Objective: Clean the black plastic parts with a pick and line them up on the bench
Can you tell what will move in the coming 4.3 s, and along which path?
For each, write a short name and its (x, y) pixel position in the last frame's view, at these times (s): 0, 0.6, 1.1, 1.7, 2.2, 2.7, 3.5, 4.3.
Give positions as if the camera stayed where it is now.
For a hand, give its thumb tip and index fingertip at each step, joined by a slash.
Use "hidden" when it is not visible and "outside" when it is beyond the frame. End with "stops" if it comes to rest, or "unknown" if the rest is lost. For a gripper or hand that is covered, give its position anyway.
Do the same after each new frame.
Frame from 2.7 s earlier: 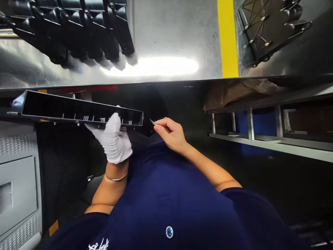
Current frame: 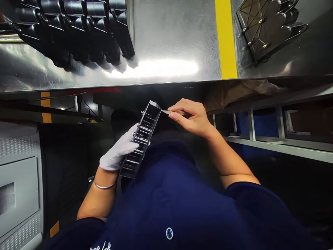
black ribbed plastic housing: (142, 139) (140, 155) (148, 143) (147, 135) (148, 130) (150, 133) (148, 134) (147, 136)
thin metal pick: (174, 113) (183, 113) (166, 110) (167, 111) (185, 123) (185, 123) (187, 121) (186, 124)
left hand: (141, 144)/(150, 131) (134, 155)/(154, 149) (149, 150)/(153, 125) (148, 128)/(147, 122) (150, 140)/(138, 122) (153, 141)/(146, 126) (150, 141)/(142, 130) (147, 141)/(142, 128)
right hand: (167, 115)/(166, 113) (170, 126)/(168, 122) (169, 112)/(162, 114) (170, 117)/(164, 117) (162, 138)/(178, 131) (164, 141)/(178, 133) (164, 137)/(175, 127) (169, 128)/(177, 132)

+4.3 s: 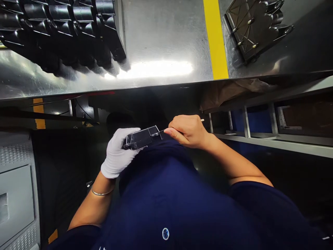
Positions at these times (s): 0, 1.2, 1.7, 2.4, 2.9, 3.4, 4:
black ribbed plastic housing: (143, 139) (146, 149) (143, 144) (144, 143) (144, 145) (145, 127) (135, 130)
thin metal pick: (181, 126) (167, 144) (172, 130) (164, 136) (173, 132) (174, 122) (156, 116)
left hand: (143, 144)/(137, 132) (143, 150)/(142, 138) (141, 146)/(143, 139) (142, 139)/(145, 137) (144, 140)/(147, 138) (138, 128)/(123, 114) (133, 126)/(136, 121)
right hand: (164, 131)/(173, 134) (166, 148)/(179, 145) (156, 161)/(165, 142) (153, 152)/(165, 136) (158, 154)/(173, 141) (160, 125)/(162, 123) (160, 119)/(154, 118)

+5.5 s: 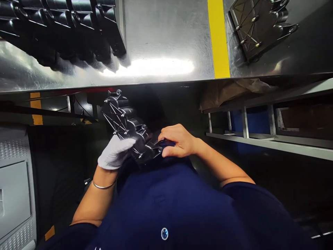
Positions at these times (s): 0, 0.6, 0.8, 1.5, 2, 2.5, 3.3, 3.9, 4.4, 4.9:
black ribbed plastic housing: (130, 129) (136, 130) (138, 130) (139, 129) (142, 139) (128, 120) (127, 123) (134, 132) (137, 131) (140, 132)
thin metal pick: (161, 141) (167, 138) (169, 134) (170, 130) (181, 112) (173, 121) (176, 121) (161, 136) (169, 132) (170, 130)
left hand: (137, 139)/(140, 125) (140, 133)/(141, 129) (142, 130)/(142, 128) (141, 127)/(144, 127) (143, 128)/(161, 134) (138, 131)/(136, 123) (135, 124)/(132, 122) (142, 147)/(144, 132) (144, 138)/(144, 132) (147, 134)/(144, 133)
right hand: (161, 155)/(163, 146) (158, 151)/(169, 141) (160, 145)/(170, 138) (161, 141)/(168, 133) (167, 127)/(168, 106) (160, 123)/(157, 111) (165, 115)/(166, 118) (164, 139)/(166, 142) (158, 148)/(170, 136) (160, 141)/(173, 134)

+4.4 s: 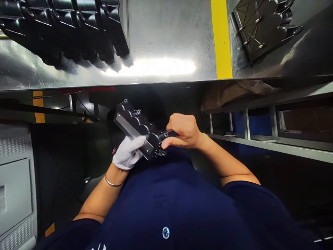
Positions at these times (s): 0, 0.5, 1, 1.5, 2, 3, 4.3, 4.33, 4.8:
black ribbed plastic housing: (138, 131) (142, 132) (143, 133) (146, 136) (153, 141) (139, 128) (135, 131) (136, 133) (137, 132)
thin metal pick: (171, 132) (171, 130) (172, 130) (184, 118) (186, 125) (161, 123) (161, 125) (163, 120) (163, 127)
left hand: (146, 137)/(146, 132) (149, 134)/(145, 132) (146, 131)/(146, 131) (144, 130)/(145, 130) (152, 137)/(155, 137) (138, 127)/(143, 129) (140, 135)/(135, 134) (141, 137)/(135, 136) (141, 128)/(145, 132)
right hand: (160, 148)/(172, 136) (162, 141)/(174, 134) (164, 137)/(172, 135) (165, 127)/(169, 127) (175, 141)/(181, 143) (163, 121)/(158, 128) (165, 122)/(161, 125) (168, 120)/(162, 123) (163, 131)/(157, 132)

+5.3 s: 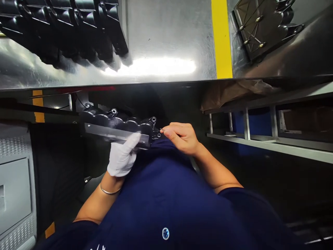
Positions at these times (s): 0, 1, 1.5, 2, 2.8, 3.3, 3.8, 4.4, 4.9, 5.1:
black ribbed plastic housing: (119, 129) (126, 129) (122, 128) (129, 127) (143, 133) (143, 133) (156, 132) (151, 148) (148, 150) (148, 151)
thin metal pick: (161, 131) (174, 109) (179, 129) (184, 131) (183, 124) (183, 124) (181, 136) (171, 132) (164, 136) (163, 140)
left hand: (140, 140)/(141, 134) (143, 133)/(144, 132) (145, 130)/(143, 123) (143, 130)/(145, 125) (149, 133)/(152, 134) (147, 133)/(151, 133) (143, 127)/(150, 129) (149, 135)/(148, 141) stops
right hand: (166, 133)/(161, 136) (170, 117)/(166, 111) (162, 127)/(161, 130) (165, 148)/(170, 143) (161, 152)/(174, 137) (160, 149)/(172, 137) (161, 149)/(157, 125) (161, 134)/(156, 129) (164, 138)/(153, 132) (164, 141)/(153, 134)

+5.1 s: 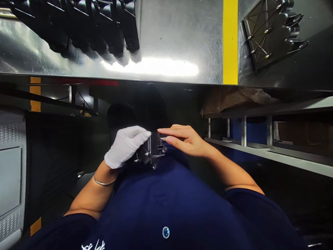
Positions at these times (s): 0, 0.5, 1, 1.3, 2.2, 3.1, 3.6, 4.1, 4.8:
thin metal pick: (166, 139) (167, 138) (169, 127) (163, 134) (162, 134) (163, 133) (165, 142) (165, 138) (166, 142)
right hand: (167, 140)/(156, 132) (166, 140)/(156, 135) (171, 126)/(163, 132) (166, 131)/(164, 137) (165, 133)/(163, 139) (165, 132)/(164, 137) (168, 141)/(167, 148) (169, 136)/(166, 142) (169, 141)/(170, 147)

